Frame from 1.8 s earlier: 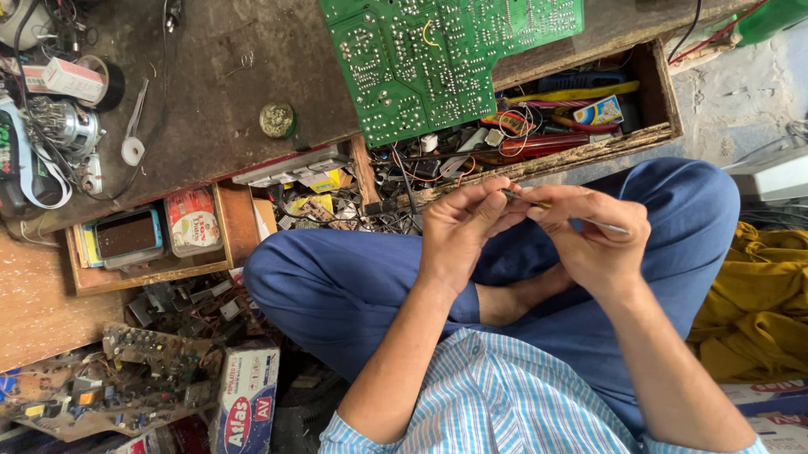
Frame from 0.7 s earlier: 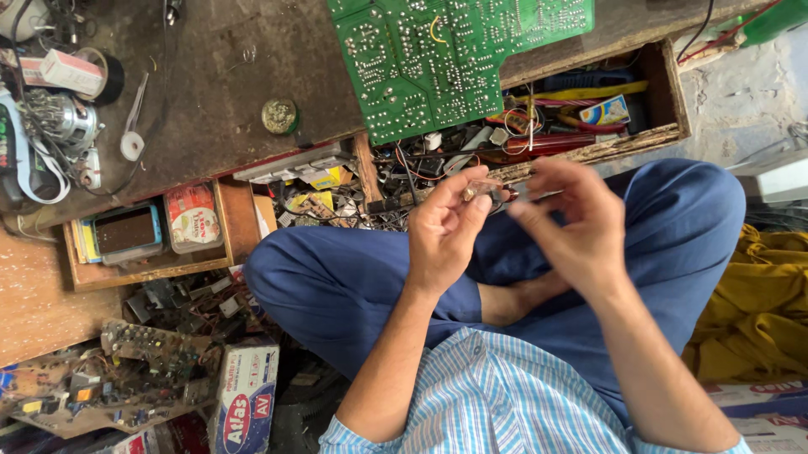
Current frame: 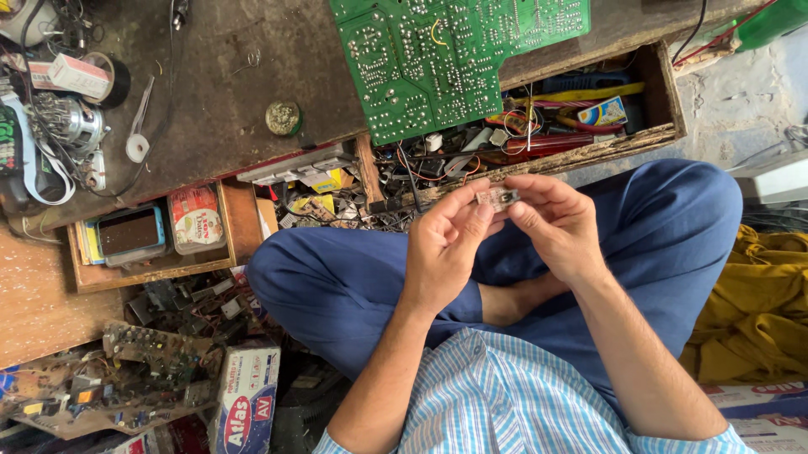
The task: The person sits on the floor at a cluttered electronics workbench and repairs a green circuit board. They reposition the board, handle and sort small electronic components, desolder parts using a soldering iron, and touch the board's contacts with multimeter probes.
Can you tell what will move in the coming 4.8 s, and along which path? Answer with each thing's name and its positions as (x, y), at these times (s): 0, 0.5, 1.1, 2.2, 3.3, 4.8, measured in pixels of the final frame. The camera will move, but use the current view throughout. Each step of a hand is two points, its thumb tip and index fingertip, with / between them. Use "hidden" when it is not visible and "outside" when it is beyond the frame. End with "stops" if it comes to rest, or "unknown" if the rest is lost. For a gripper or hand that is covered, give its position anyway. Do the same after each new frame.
small circuit board with black connector: (497, 198) (504, 200) (512, 207) (492, 198) (491, 204) (485, 201)
left hand: (484, 208)/(491, 180) (492, 205)/(496, 201) (500, 211)/(503, 196) (479, 204)/(487, 194) stops
right hand: (513, 206)/(509, 180) (527, 189)/(507, 186) (530, 195)/(506, 183) (499, 212)/(501, 182) (506, 201)/(486, 181) (505, 205)/(497, 194)

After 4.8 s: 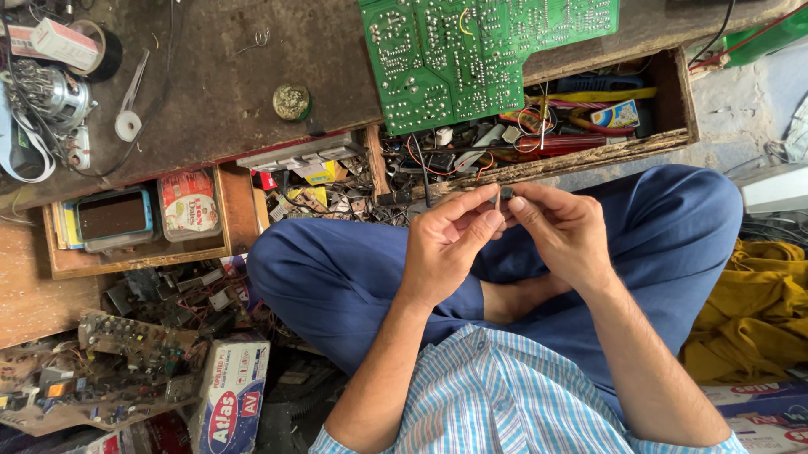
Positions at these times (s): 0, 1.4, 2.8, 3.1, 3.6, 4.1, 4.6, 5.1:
small circuit board with black connector: (497, 199) (497, 203) (503, 216) (505, 211) (511, 203) (492, 195) (476, 211) (507, 198)
thin metal screwdriver: (544, 116) (544, 116) (544, 116) (544, 116) (544, 116) (544, 116) (555, 106) (613, 171)
left hand: (496, 217)/(498, 188) (479, 190)/(479, 178) (515, 220)/(502, 207) (514, 214)/(501, 203) (522, 212)/(506, 191) (506, 209)/(485, 174) (466, 204)/(480, 183) (500, 195)/(511, 174)
right hand: (515, 204)/(507, 192) (499, 220)/(508, 192) (500, 222)/(504, 214) (503, 216)/(506, 205) (510, 210)/(519, 199) (501, 217)/(500, 194) (554, 113)/(564, 104) (637, 177)/(615, 158)

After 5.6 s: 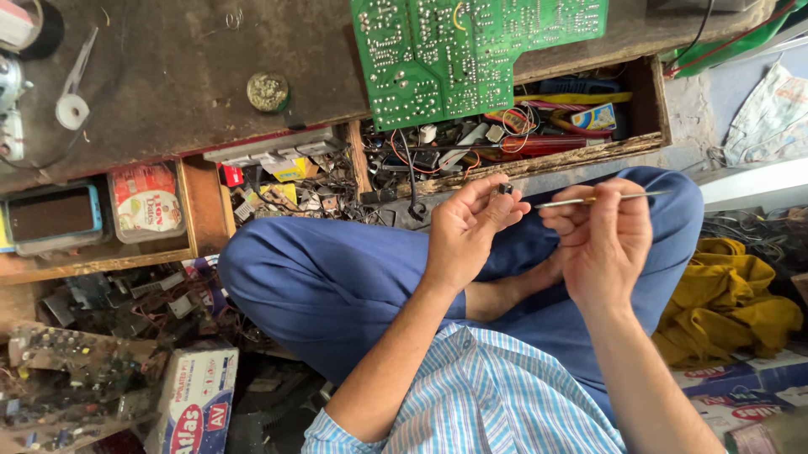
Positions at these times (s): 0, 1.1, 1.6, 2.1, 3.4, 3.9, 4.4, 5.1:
small circuit board with black connector: (502, 190) (521, 210) (527, 217) (530, 229) (477, 209) (508, 191) stops
thin metal screwdriver: (596, 199) (580, 255) (586, 265) (601, 269) (585, 112) hidden hidden hidden
left hand: (506, 199)/(508, 178) (525, 222)/(523, 194) (530, 229)/(528, 201) (527, 240)/(529, 210) (463, 201)/(479, 187) (496, 193)/(502, 168) (493, 193)/(496, 163) (495, 198)/(499, 174)
right hand: (609, 197)/(601, 191) (556, 237)/(593, 248) (560, 247)/(601, 260) (566, 245)/(608, 255) (565, 153)/(570, 124) (503, 215)/(527, 196) (515, 203)/(522, 188) (516, 202)/(525, 171)

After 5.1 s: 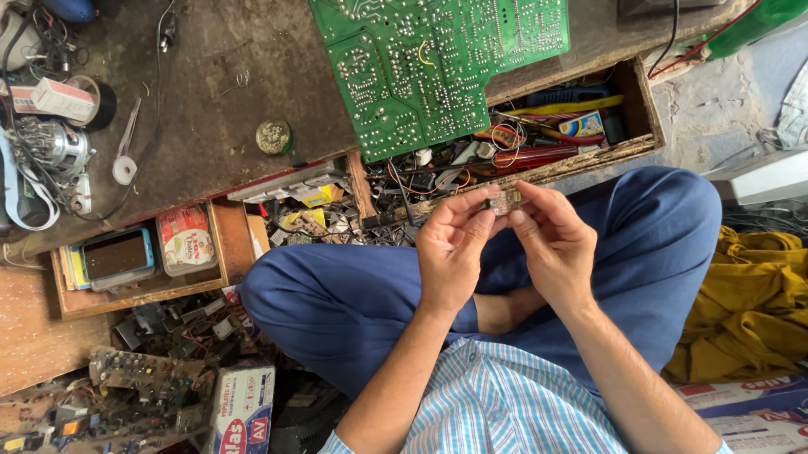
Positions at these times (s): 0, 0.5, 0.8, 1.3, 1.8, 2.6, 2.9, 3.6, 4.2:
small circuit board with black connector: (502, 202) (503, 204) (498, 212) (497, 215) (490, 222) (473, 214) (478, 211) stops
thin metal screwdriver: hidden hidden hidden hidden hidden hidden (586, 151) (560, 215) (554, 233)
left hand: (488, 213)/(489, 190) (495, 221)/(496, 199) (497, 223)/(489, 212) (505, 229)/(499, 202) (500, 230)/(494, 211) (485, 225)/(477, 203) (491, 220)/(482, 197) stops
right hand: (512, 215)/(518, 184) (519, 207)/(517, 187) (523, 211)/(499, 200) (519, 216)/(496, 209) (512, 220)/(497, 208) (512, 119)/(514, 109) (580, 165)/(594, 166) (544, 217)/(546, 190) (531, 228)/(533, 215)

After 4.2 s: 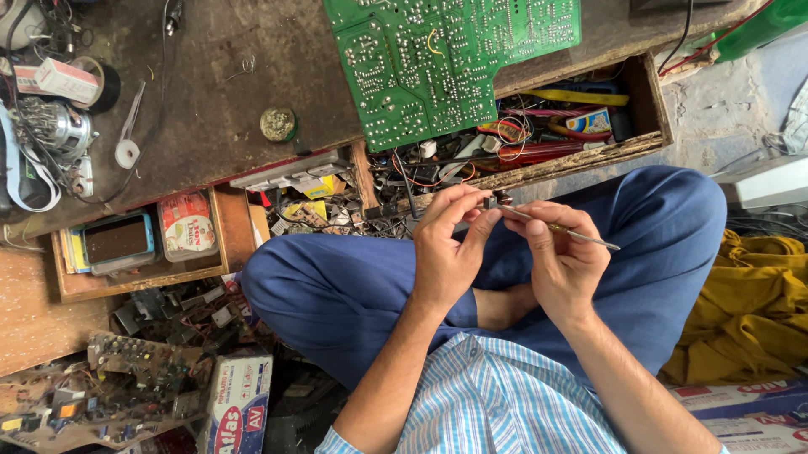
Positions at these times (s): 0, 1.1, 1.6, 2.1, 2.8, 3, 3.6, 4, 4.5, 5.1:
small circuit board with black connector: (487, 203) (498, 208) (502, 205) (496, 217) (499, 214) (500, 211) (515, 235) (507, 202) (510, 207) (510, 217)
thin metal screwdriver: (558, 228) (560, 240) (555, 249) (559, 223) (567, 235) (555, 248) (555, 211) (556, 226) (559, 218) (559, 225)
left hand: (498, 210)/(488, 189) (509, 218)/(499, 198) (505, 217)/(507, 200) (495, 229)/(496, 206) (502, 228)/(503, 208) (501, 224)/(503, 210) (513, 244)/(516, 222) (512, 225)/(512, 204) (509, 232)/(504, 201) (507, 231)/(505, 203)
right hand: (535, 223)/(538, 210) (531, 230)/(537, 217) (526, 234)/(534, 224) (524, 218)/(529, 213) (533, 221)/(545, 217) (525, 230)/(541, 229) (541, 201)/(547, 199) (559, 203)/(539, 195) (524, 215)/(515, 203) (514, 214)/(513, 208)

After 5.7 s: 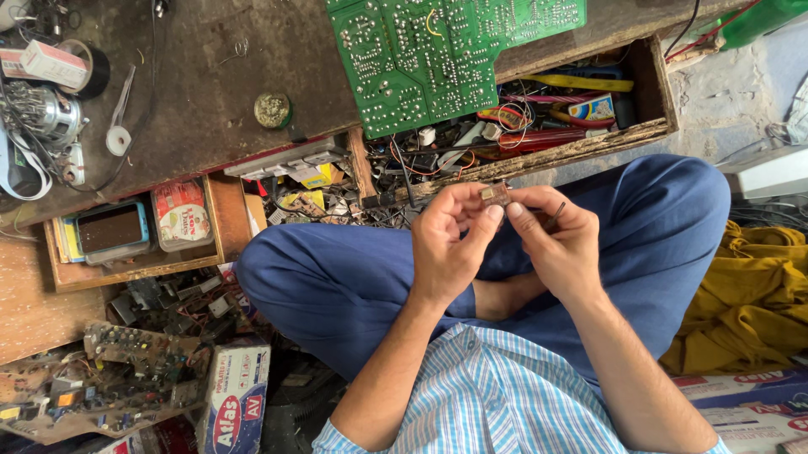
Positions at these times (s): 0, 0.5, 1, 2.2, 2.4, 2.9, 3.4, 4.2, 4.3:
small circuit board with black connector: (495, 195) (503, 221) (500, 193) (487, 189) (476, 186) (528, 171) (444, 135) (318, 158) (323, 150)
thin metal screwdriver: (554, 217) (546, 201) (554, 200) (559, 144) hidden hidden hidden hidden hidden
wooden tool drawer: (521, 124) (521, 124) (521, 124) (521, 124) (521, 124) (521, 124) (516, 114) (522, 101) (530, 100)
left hand: (496, 206)/(491, 188) (502, 231)/(506, 197) (496, 206)/(495, 184) (485, 204)/(480, 183) (480, 198)/(471, 177) (520, 190)/(515, 161) (435, 163)/(439, 138) (306, 174)/(312, 151) (308, 167)/(315, 145)
right hand: (511, 206)/(507, 198) (525, 204)/(513, 212) (528, 198)/(511, 211) (524, 158)/(542, 140) (533, 140)/(536, 107) (548, 185)/(547, 152) (541, 149)/(553, 157) (458, 105)/(458, 125) (496, 115)/(489, 136)

